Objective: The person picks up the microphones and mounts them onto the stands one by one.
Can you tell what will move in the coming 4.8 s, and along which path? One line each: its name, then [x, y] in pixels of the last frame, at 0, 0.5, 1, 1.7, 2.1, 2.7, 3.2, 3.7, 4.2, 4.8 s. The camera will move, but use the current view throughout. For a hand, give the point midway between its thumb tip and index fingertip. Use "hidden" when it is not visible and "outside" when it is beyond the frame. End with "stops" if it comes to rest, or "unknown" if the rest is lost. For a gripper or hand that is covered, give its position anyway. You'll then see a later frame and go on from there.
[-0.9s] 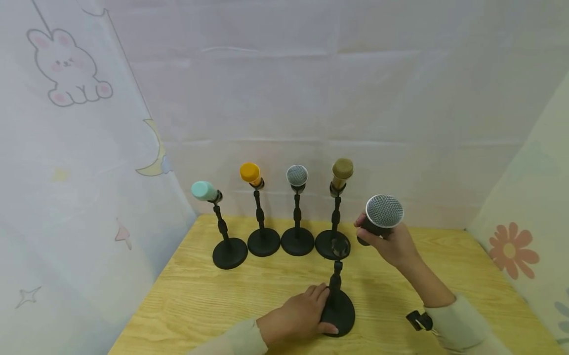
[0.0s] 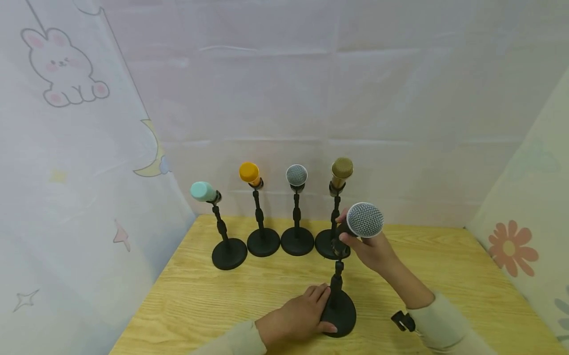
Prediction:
black microphone with silver mesh head: [361, 223] [346, 236] [342, 243] [349, 252] [349, 253] [344, 249] [348, 246] [344, 250] [337, 251] [334, 244]

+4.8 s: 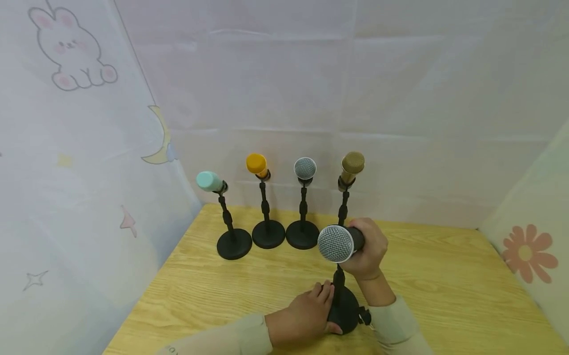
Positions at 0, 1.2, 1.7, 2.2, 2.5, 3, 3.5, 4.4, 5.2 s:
black microphone with silver mesh head: [341, 243] [356, 249] [356, 247] [354, 253] [355, 252] [352, 257] [354, 256] stops
right hand: [351, 232] [339, 234] [339, 235] [338, 241] [338, 246] [340, 243] [337, 240] [338, 242] [356, 249]

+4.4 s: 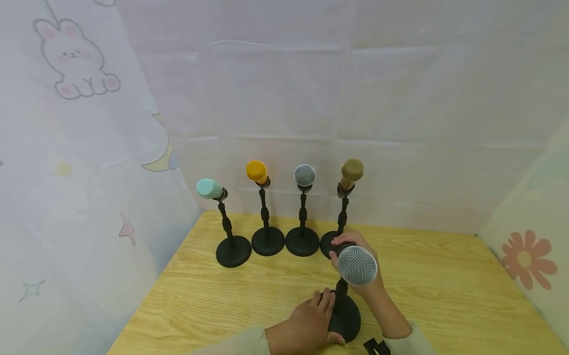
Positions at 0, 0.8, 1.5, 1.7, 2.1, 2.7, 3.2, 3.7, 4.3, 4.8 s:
black microphone with silver mesh head: [356, 262] [357, 260] [356, 259] [356, 259] [357, 259] [365, 254] [374, 249] [385, 241] [394, 232] [401, 223]
black microphone stand with round base: [341, 299] [342, 299] [341, 299] [341, 299] [341, 299] [347, 294] [353, 289] [362, 283] [371, 274] [378, 267]
left hand: [348, 321] [339, 316] [338, 316] [338, 316] [339, 316] [345, 312] [352, 307] [361, 301] [369, 293] [375, 285]
right hand: [338, 249] [357, 255] [357, 288] [352, 307] [350, 320] [354, 316] [361, 312] [369, 305] [376, 295] [383, 287]

